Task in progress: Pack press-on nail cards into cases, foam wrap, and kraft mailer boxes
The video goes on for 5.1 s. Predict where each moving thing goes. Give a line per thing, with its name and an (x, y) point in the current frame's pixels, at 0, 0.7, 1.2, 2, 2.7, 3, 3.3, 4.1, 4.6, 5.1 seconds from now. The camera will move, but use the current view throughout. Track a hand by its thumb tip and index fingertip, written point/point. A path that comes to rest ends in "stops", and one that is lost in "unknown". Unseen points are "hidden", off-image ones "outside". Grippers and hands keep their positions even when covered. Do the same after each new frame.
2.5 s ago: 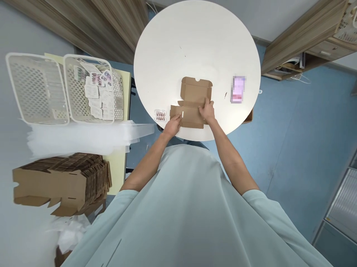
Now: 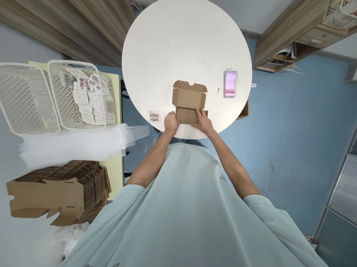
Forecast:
kraft mailer box: (189, 105) (185, 105) (185, 105) (185, 106) (178, 96) (152, 76) (150, 79) stops
left hand: (176, 118)/(177, 116) (174, 119)/(175, 118) (174, 119)/(175, 119) (154, 115)/(152, 115) (168, 114)/(169, 110) (142, 103)/(144, 95) (143, 104)/(143, 95) (120, 149)/(117, 142) (102, 149)/(96, 143) (96, 148)/(98, 142)
right hand: (190, 124)/(195, 106) (204, 119)/(204, 120) (197, 117)/(196, 118) (198, 116)/(199, 119) (193, 111)/(191, 113) (171, 98)/(169, 99) (167, 101)/(166, 101) (151, 122)/(148, 121) (120, 145)/(119, 143) (111, 149)/(110, 147)

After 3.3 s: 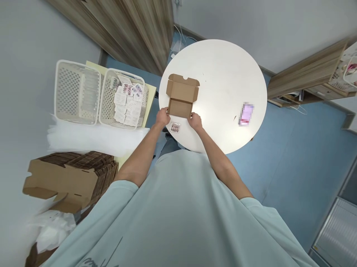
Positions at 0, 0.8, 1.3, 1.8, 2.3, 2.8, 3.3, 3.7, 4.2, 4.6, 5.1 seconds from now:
white foam wrap sheet: hidden hidden hidden (131, 139) (115, 145) (155, 146) (208, 134) (211, 125) (206, 127) stops
left hand: (169, 115)/(171, 107) (141, 151)/(140, 144) (122, 146)/(118, 139) (117, 144)/(120, 139) (100, 149)/(102, 142) (156, 146)/(149, 124) (207, 122)/(202, 122) (207, 118)/(206, 116) (207, 138)/(208, 127) (205, 142)/(208, 131) (205, 140)/(206, 130)
right hand: (190, 117)/(188, 117) (176, 135)/(173, 133) (144, 148)/(142, 146) (136, 150)/(135, 148) (114, 159)/(118, 148) (163, 151)/(166, 150) (229, 138)/(228, 135) (228, 123)/(227, 125) (223, 117)/(221, 118) (219, 128)/(222, 127) (221, 135)/(220, 137)

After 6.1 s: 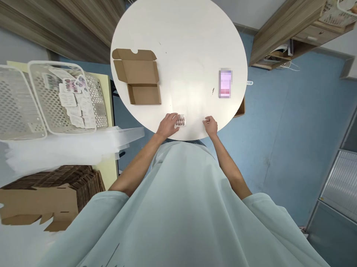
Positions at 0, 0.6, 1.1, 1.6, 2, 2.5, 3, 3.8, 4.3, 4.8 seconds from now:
white foam wrap sheet: (188, 109) (188, 108) (180, 108) (178, 107) (178, 108) (183, 109) (184, 109) (185, 106) (183, 103) (181, 101)
left hand: (178, 127)/(180, 117) (182, 126)/(186, 116) (175, 123)/(176, 113) (175, 121)/(176, 122) (174, 123)/(174, 122) (177, 123)/(178, 121) (191, 135)/(191, 121) (184, 129)/(190, 119) (182, 115)/(181, 115) (182, 110)/(180, 102)
right hand: (204, 121)/(205, 119) (202, 124)/(201, 126) (181, 124)/(181, 127) (177, 126)/(179, 127) (185, 119)/(187, 118) (188, 122)/(190, 122) (190, 121)/(192, 121) (197, 124)/(188, 118) (190, 111)/(190, 112) (188, 108)/(184, 105)

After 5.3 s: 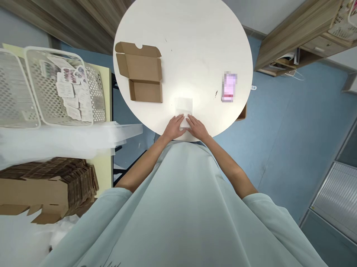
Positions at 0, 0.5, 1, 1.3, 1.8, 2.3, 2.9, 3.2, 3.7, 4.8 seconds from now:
kraft mailer box: (143, 74) (143, 74) (143, 74) (143, 74) (143, 74) (143, 74) (143, 74) (143, 74) (152, 83) (178, 102)
white foam wrap sheet: (185, 113) (183, 112) (183, 112) (182, 115) (183, 116) (172, 106) (151, 93) (150, 93) (157, 99) (179, 114)
left hand: (185, 128)/(186, 117) (181, 118)/(179, 120) (180, 115)/(179, 110) (177, 117)/(174, 118) (181, 120)/(177, 117) (168, 112)/(165, 108) (142, 97)/(145, 93) (140, 96)/(145, 92) (146, 100)/(141, 90) (166, 98)/(160, 84)
right hand: (187, 127)/(185, 118) (189, 117)/(189, 115) (188, 113)/(183, 109) (188, 118)/(186, 119) (189, 118)/(191, 116) (177, 111)/(178, 111) (157, 97)/(154, 97) (157, 96)/(155, 98) (168, 102)/(169, 99) (190, 98)/(194, 90)

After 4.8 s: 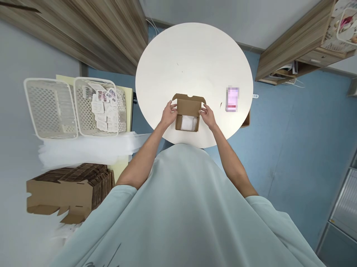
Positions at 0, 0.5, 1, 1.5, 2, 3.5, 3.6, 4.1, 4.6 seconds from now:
kraft mailer box: (188, 113) (188, 123) (188, 126) (188, 129) (188, 128) (190, 125) (189, 125) (196, 124) (197, 126)
left hand: (177, 110)/(172, 99) (178, 127)/(178, 113) (175, 133)/(177, 125) (177, 138)/(180, 131) (176, 135)/(179, 130) (181, 124)/(179, 121) (180, 124)/(179, 121) (186, 130)/(184, 124) (189, 130)/(185, 130)
right hand: (198, 109)/(201, 102) (199, 129)/(199, 116) (199, 137)/(198, 129) (193, 141)/(195, 137) (198, 139)/(197, 135) (202, 125)/(200, 123) (201, 124)/(200, 123) (204, 129)/(204, 126) (206, 130)/(207, 132)

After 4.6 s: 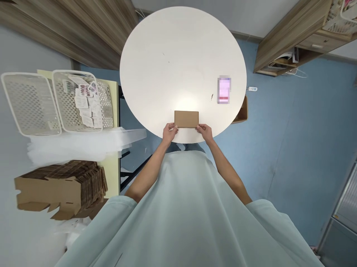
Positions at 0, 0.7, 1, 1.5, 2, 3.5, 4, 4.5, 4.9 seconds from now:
kraft mailer box: (186, 119) (196, 138) (208, 152) (232, 151) (255, 141) (231, 112) (222, 112) (227, 110) (227, 110)
left hand: (179, 124)/(175, 124) (183, 144)/(181, 141) (195, 158)/(193, 154) (222, 156)/(216, 152) (246, 144)/(242, 142) (234, 114)/(231, 115) (225, 114)/(224, 113) unknown
right hand: (196, 124)/(198, 126) (208, 150)/(210, 145) (219, 168)/(221, 161) (242, 166)/(240, 160) (267, 152)/(265, 147) (232, 115)/(233, 115) (223, 116)/(222, 116) (238, 113)/(239, 114) (262, 111)/(263, 113)

